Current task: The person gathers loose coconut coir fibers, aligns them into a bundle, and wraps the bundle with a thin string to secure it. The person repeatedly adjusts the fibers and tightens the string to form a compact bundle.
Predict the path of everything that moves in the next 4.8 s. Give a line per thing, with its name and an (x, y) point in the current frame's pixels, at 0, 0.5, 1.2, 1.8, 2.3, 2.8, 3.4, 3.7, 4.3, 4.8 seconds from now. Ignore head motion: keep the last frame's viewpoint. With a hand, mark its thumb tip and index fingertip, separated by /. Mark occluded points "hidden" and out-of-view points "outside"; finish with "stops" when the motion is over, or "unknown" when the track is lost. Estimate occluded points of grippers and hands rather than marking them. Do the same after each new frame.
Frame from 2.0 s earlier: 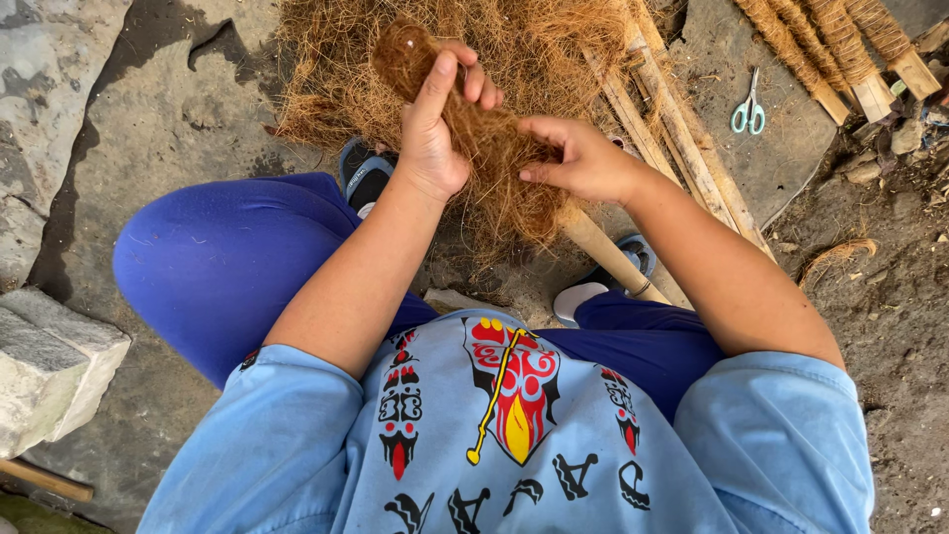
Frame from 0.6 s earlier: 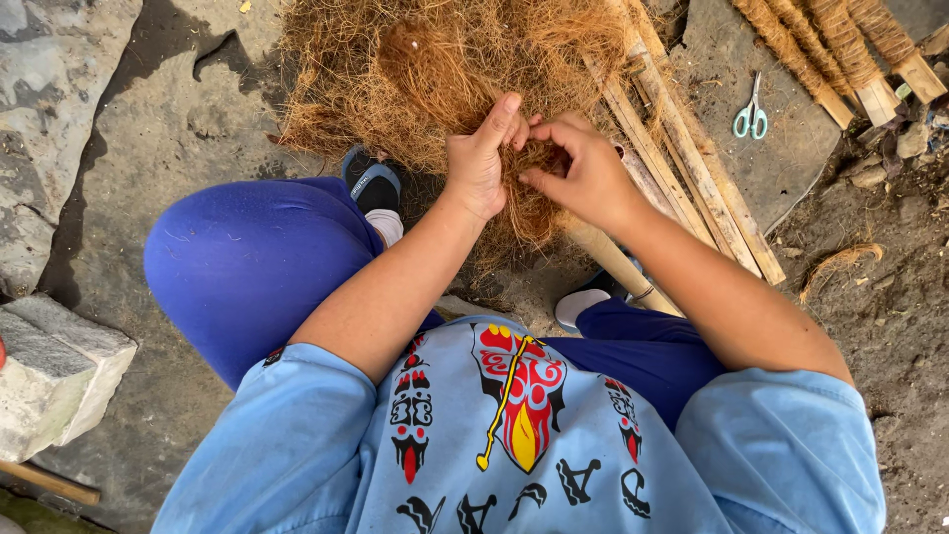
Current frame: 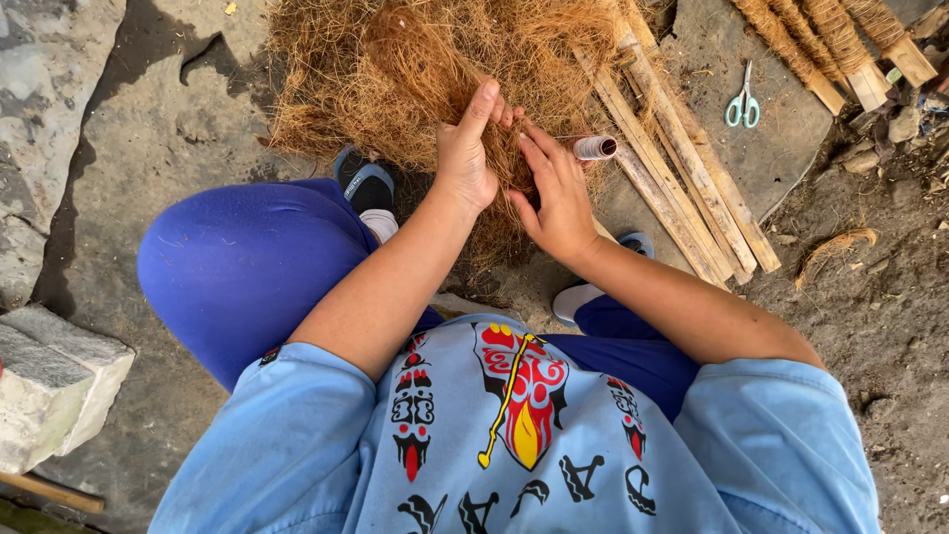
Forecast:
coir-wrapped bamboo stick: (492, 145) (491, 138) (490, 135) (485, 136) (482, 143) (466, 155) (437, 180) (424, 193) (452, 188) (476, 177)
thin white string: hidden hidden hidden (550, 135) (550, 135) (550, 135) (541, 138) (517, 149) (479, 115) (517, 150)
left hand: (496, 81)/(496, 90) (508, 101)/(501, 81) (470, 59)/(479, 92) (503, 93)/(498, 81) (490, 84)/(489, 104) (475, 89)/(475, 108) (435, 110)/(443, 134) (422, 136)/(428, 147) (458, 143)/(461, 159) (494, 142)/(510, 149)
right hand: (510, 193)/(521, 137) (511, 178)/(519, 120) (516, 168)/(507, 125) (502, 160)/(493, 133) (495, 165)/(514, 121) (469, 161)/(472, 150) (547, 130)/(535, 106) (524, 156)/(521, 135) (486, 128)/(489, 130) (535, 151)/(538, 155)

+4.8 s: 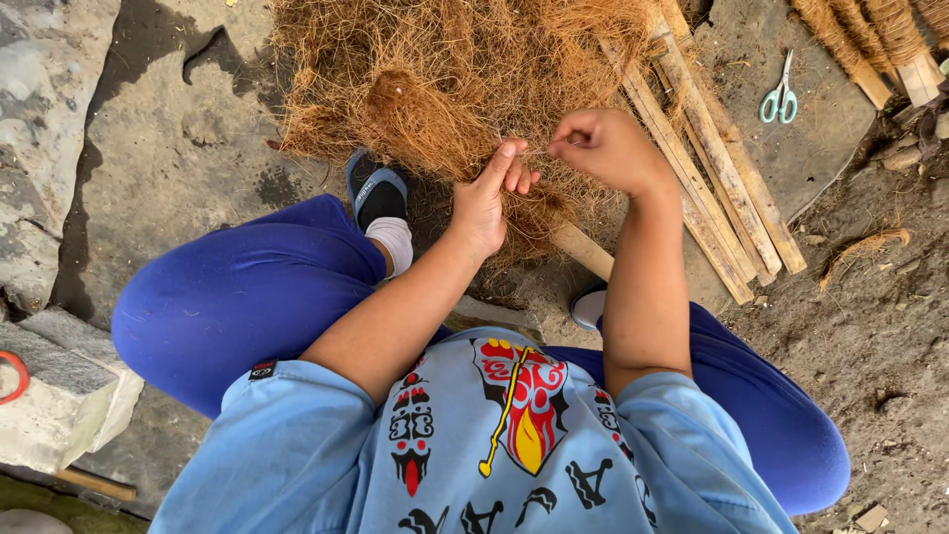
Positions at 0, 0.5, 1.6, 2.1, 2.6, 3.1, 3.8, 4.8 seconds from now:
coir-wrapped bamboo stick: (492, 178) (504, 179) (544, 176) (539, 186) (568, 196) (564, 216) (529, 220) (521, 231)
thin white string: (537, 151) (560, 130) (605, 36) hidden hidden hidden hidden hidden
left hand: (513, 142)/(528, 147) (523, 150)/(536, 166) (579, 145)/(581, 171) (566, 153)/(573, 186) (606, 180)/(607, 201) (597, 178)/(595, 184) (565, 206)/(551, 170) (503, 198)/(484, 193)
right hand: (554, 149)/(558, 153) (578, 151)/(566, 124) (641, 37)/(637, 48) unknown

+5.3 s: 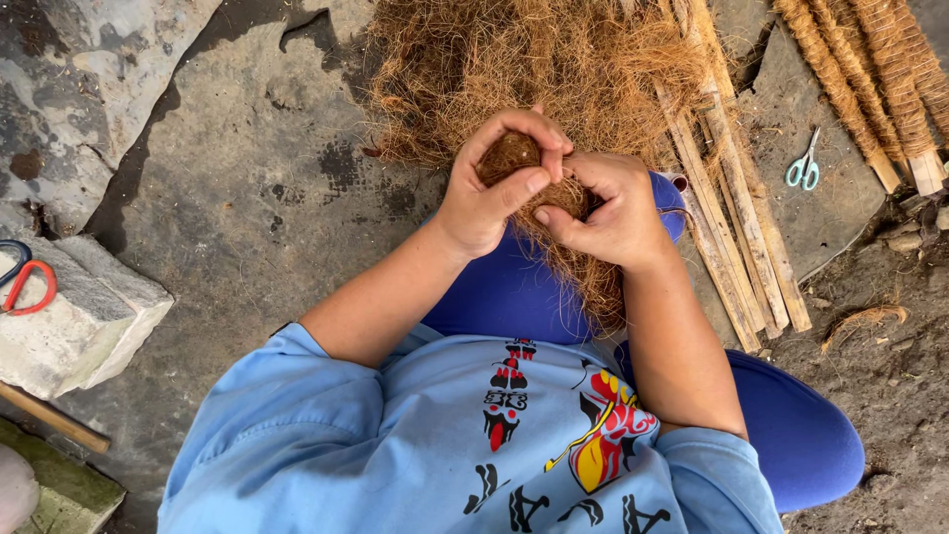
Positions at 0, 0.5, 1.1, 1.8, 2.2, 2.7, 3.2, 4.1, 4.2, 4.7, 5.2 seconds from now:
coir-wrapped bamboo stick: (566, 225) (567, 233) (579, 250) (587, 251) (594, 250) (607, 241) (609, 240) (610, 245) (607, 242) (601, 239) (595, 240)
thin white string: hidden hidden (689, 80) (545, 142) (533, 151) (527, 172) (545, 159) (601, 142) (611, 143) (549, 240) (591, 197)
left hand: (547, 184)/(548, 146) (554, 181)/(558, 176) (550, 184)/(555, 177) (571, 188)/(577, 199) (492, 226)/(584, 198) (466, 181)/(603, 178) (477, 136)/(601, 180) (510, 181)/(611, 190) (505, 178)/(602, 195) (501, 173)/(592, 174) (498, 171)/(584, 189)
right hand: (545, 211)/(561, 193) (545, 214)/(548, 161) (687, 90)/(704, 91) (573, 145)/(558, 132) (571, 144)/(548, 137) (592, 137)/(544, 152) (593, 145)/(558, 154) (602, 151)/(577, 124) (607, 151)/(595, 122) (572, 254)/(577, 209) (559, 242)/(566, 222)

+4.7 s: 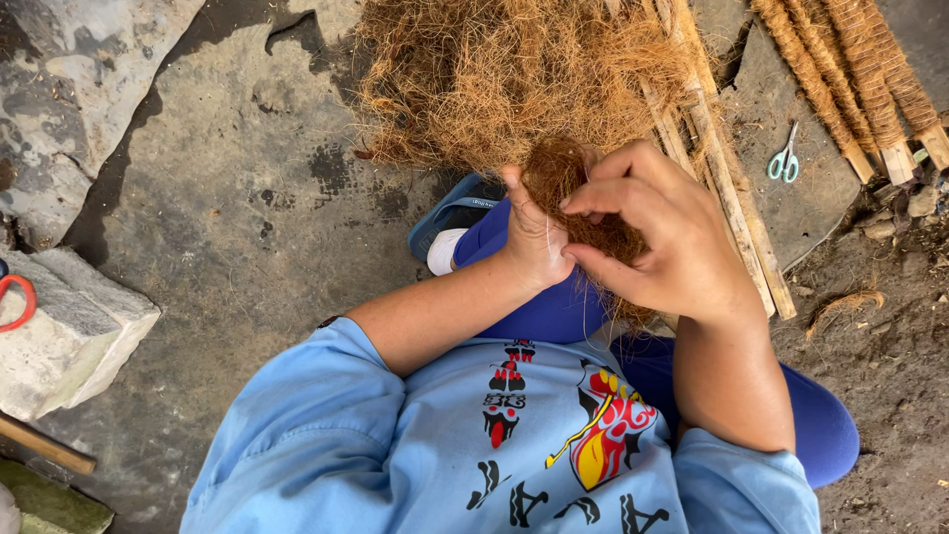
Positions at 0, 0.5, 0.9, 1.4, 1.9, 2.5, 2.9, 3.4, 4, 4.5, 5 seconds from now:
thin white string: (549, 237) (590, 193) (562, 211) (556, 205) (549, 206) (549, 203) (554, 201) (550, 203) (542, 191) (540, 203) (542, 199)
left hand: (497, 172)/(586, 171) (496, 170)/(581, 186) (487, 172)/(568, 195) (477, 177)/(523, 128) (513, 194)/(502, 202) (535, 223)/(520, 213) (541, 212)/(543, 191) (542, 207)/(536, 201) (550, 190)/(526, 205) (546, 183)/(538, 191) (549, 181)/(541, 181)
right hand: (575, 250)/(580, 205) (561, 239)/(568, 218) (580, 197)/(605, 201) (584, 190)/(603, 194) (574, 195)/(593, 195) (556, 202)/(579, 204) (552, 203)/(572, 207) (547, 206)/(571, 210) (545, 203)/(561, 198) (549, 198)/(552, 194) (555, 196)/(556, 191)

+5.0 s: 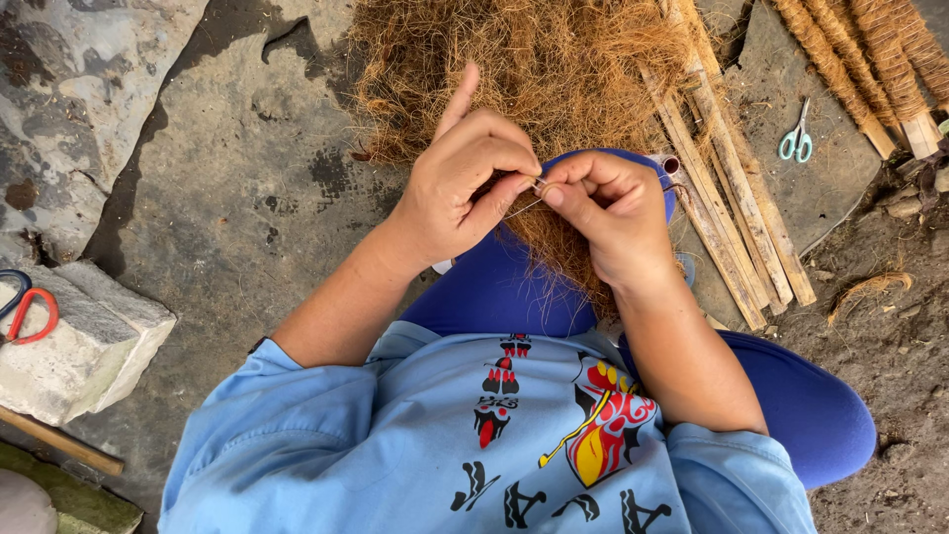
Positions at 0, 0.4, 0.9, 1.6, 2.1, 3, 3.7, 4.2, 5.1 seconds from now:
thin white string: (534, 193) (539, 186) (521, 198) (520, 213) (521, 200) (562, 188) (578, 192) (580, 184) (586, 184)
left hand: (537, 174)/(529, 174) (545, 189)/(524, 187) (498, 237)/(478, 245) (499, 257)/(489, 263) (499, 251)/(484, 256) (532, 218)/(513, 201) (550, 182)/(541, 183) (557, 174)/(548, 175) (579, 182)/(555, 183)
right hand: (548, 188)/(549, 184) (547, 192)/(548, 187) (550, 170)/(567, 171) (543, 158)/(552, 178) (530, 135)/(554, 127) (504, 245)/(511, 239) (503, 243)/(503, 230) (498, 242)/(504, 236) (512, 231)/(529, 233)

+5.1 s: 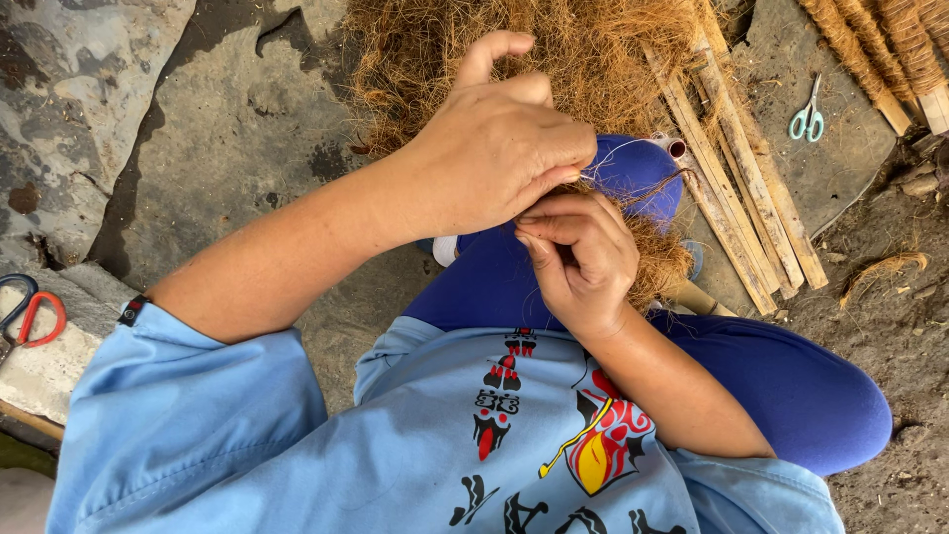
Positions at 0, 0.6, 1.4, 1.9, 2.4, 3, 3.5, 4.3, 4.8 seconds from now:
thin white string: (590, 172) (584, 162) (551, 150) (549, 177) (551, 180) (538, 180) (524, 193) (534, 190) (536, 195)
left hand: (583, 171)/(559, 172) (568, 154)/(546, 161) (506, 179)/(502, 172) (513, 176)/(493, 186) (528, 175)/(513, 180) (517, 175)/(494, 179) (516, 184)/(493, 188) (529, 190)/(505, 185) (534, 185)/(510, 188)
right hand: (515, 223)/(533, 225) (505, 217)/(522, 219) (499, 223)/(511, 222) (493, 225)/(510, 222) (505, 223)/(520, 225) (499, 221)/(513, 223) (521, 205)/(534, 198) (534, 195)/(543, 189) (546, 201)/(544, 198)

